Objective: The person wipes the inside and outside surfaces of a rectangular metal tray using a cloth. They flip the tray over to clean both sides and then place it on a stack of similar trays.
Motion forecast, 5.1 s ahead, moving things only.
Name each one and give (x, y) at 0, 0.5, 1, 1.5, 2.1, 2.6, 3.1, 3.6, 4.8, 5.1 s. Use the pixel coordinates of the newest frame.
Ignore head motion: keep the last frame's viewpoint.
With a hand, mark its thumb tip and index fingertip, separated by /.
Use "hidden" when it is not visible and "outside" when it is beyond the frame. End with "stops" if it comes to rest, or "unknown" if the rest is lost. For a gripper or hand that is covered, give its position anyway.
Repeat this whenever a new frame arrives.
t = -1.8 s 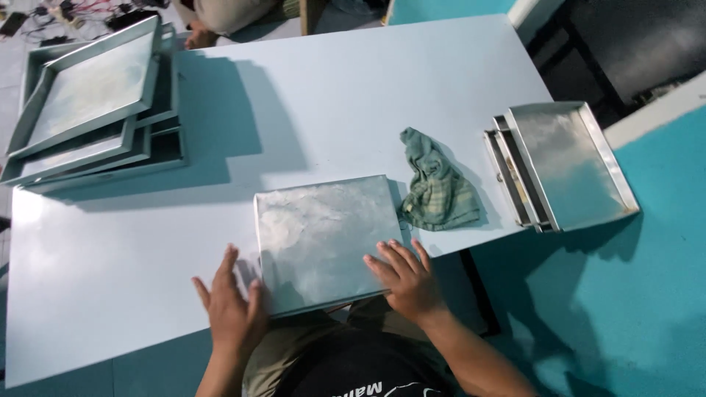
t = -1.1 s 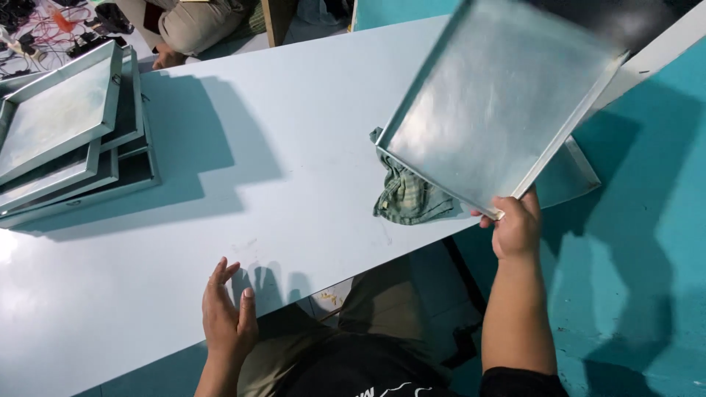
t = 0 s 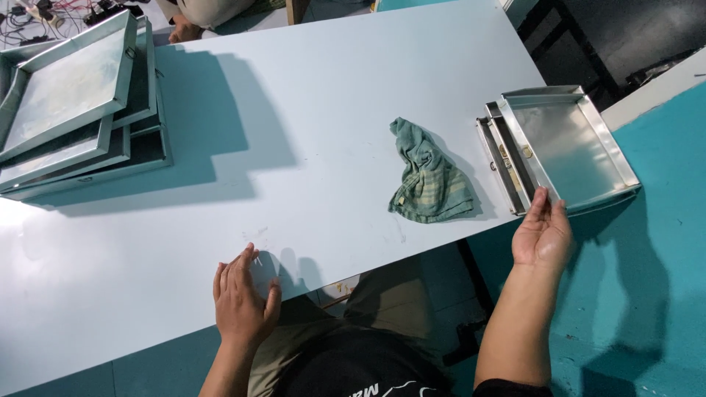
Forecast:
shiny metal tray: (570, 149) (547, 159) stops
smeared metal tray: (66, 87) (66, 87) (66, 87) (46, 101) (71, 85) (319, 189) (296, 216) (286, 213) (290, 214) (292, 214)
green checked cloth: (428, 180) (428, 180) (428, 180) (428, 180) (428, 180) (428, 180) (422, 180) (398, 194) (404, 214) (370, 162)
left hand: (274, 282)/(250, 249) (276, 281)/(255, 248) (183, 217)/(184, 213) (88, 99)/(142, 104) (151, 120)/(172, 120) (240, 220)/(254, 229) (201, 201)/(170, 189) (331, 265)/(329, 251) (327, 270)/(331, 261) (326, 270)/(329, 263)
right hand: (562, 202)/(550, 195) (512, 208)/(501, 201) (406, 181)/(419, 150) (403, 190)/(411, 159) (403, 192)/(411, 160) (402, 191)/(409, 159) (402, 185)/(409, 172) (395, 194)/(393, 164) (362, 208)/(377, 211) (337, 159)/(348, 161)

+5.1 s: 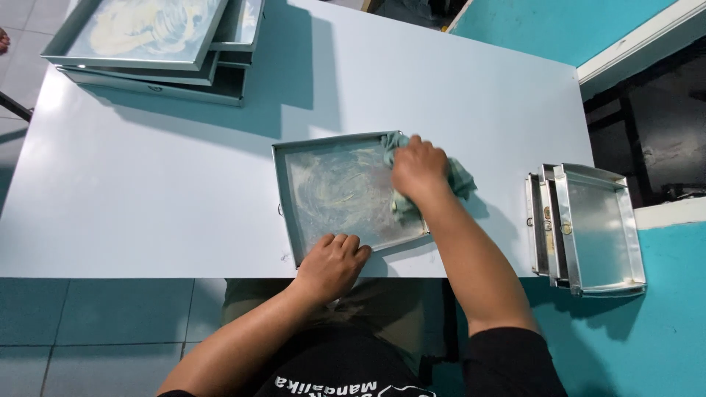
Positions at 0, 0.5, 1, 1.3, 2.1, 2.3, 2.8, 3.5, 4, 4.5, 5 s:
green checked cloth: (425, 174) (424, 232) (426, 184) (420, 173) (425, 194) (422, 177) (422, 241) (415, 215) (417, 179) (408, 218) (413, 200)
right hand: (399, 159)/(406, 165) (409, 239)/(415, 223) (401, 178)/(408, 174) (402, 171)/(404, 165) (408, 192)/(403, 194) (406, 178)/(403, 179) (408, 246)/(403, 243) (405, 213)/(399, 206) (409, 172)/(400, 174) (393, 223)/(384, 221) (400, 186)/(394, 187)

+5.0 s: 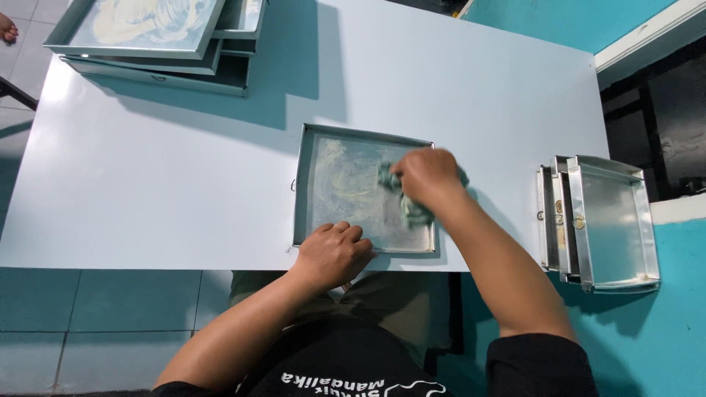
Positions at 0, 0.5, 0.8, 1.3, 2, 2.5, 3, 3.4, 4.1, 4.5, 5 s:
green checked cloth: (419, 190) (415, 213) (420, 227) (427, 184) (433, 169) (424, 197) (421, 175) (418, 184) (421, 185) (421, 182) (424, 193)
right hand: (406, 176)/(400, 176) (407, 213)/(400, 215) (405, 229)/(400, 229) (419, 177)/(417, 186) (425, 161)/(419, 163) (412, 180)/(403, 171) (410, 160)/(394, 152) (401, 174)/(385, 166) (415, 181)/(401, 180) (407, 183)/(392, 178) (421, 184)/(406, 187)

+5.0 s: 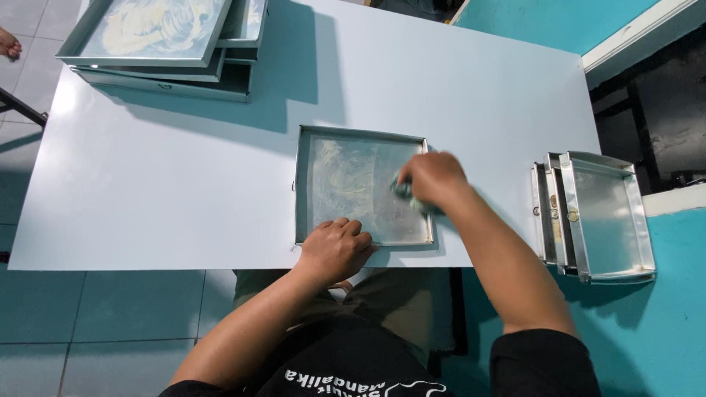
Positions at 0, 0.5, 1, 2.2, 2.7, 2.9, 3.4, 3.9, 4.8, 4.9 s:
green checked cloth: (421, 191) (414, 193) (426, 180) (418, 165) (425, 213) (428, 209) (420, 189) (435, 184) (429, 191) (425, 180)
right hand: (419, 182)/(404, 186) (400, 196)/(385, 195) (417, 173)/(406, 178) (407, 153)/(395, 156) (394, 235)/(396, 238) (414, 212)/(418, 214) (406, 193)/(400, 201) (418, 189)/(420, 188) (417, 175)/(407, 182) (414, 162)/(403, 167)

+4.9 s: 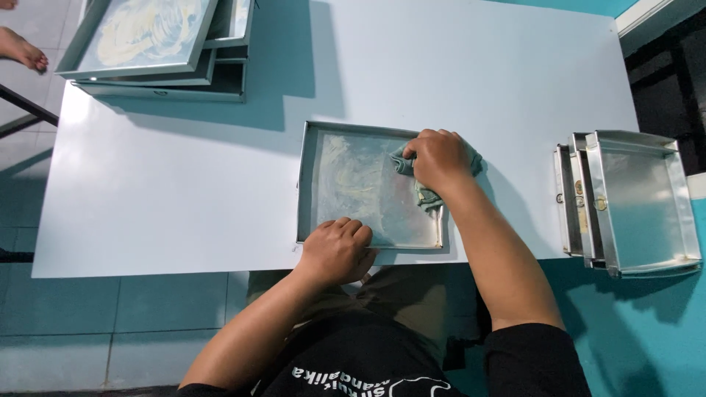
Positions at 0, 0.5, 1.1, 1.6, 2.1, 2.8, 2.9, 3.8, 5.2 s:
green checked cloth: (432, 171) (428, 208) (422, 166) (415, 218) (416, 171) (421, 164) (421, 167) (427, 159) (423, 215)
right hand: (419, 153)/(408, 158) (407, 216)/(395, 206) (399, 156)/(383, 151) (402, 216)/(395, 218) (393, 156)/(381, 151) (409, 150)/(401, 146) (407, 155)/(399, 151) (410, 156)/(396, 154) (400, 236)/(390, 238)

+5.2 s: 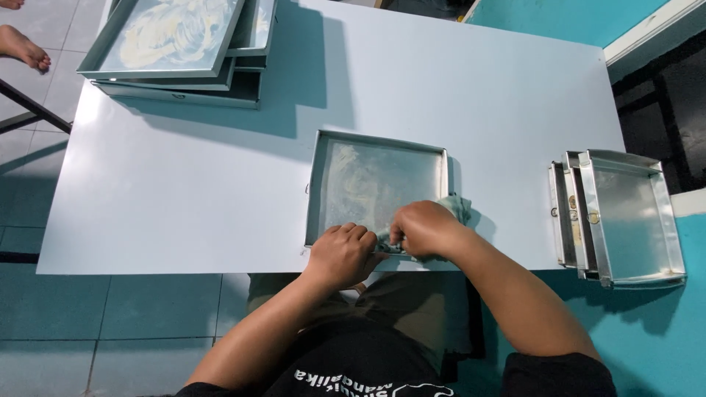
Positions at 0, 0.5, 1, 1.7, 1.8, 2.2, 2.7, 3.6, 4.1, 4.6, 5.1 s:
green checked cloth: (428, 224) (435, 181) (436, 233) (432, 228) (434, 231) (439, 177) (427, 225) (419, 210) (409, 171) (409, 218) (396, 177)
right hand: (405, 244)/(395, 245) (423, 169)/(413, 169) (423, 241)/(418, 248) (406, 247)/(398, 250) (419, 247)/(415, 252) (427, 168)/(425, 172) (415, 229)/(405, 236) (386, 228)/(378, 226) (384, 164)/(375, 159) (393, 227)/(385, 227) (375, 169)/(368, 165)

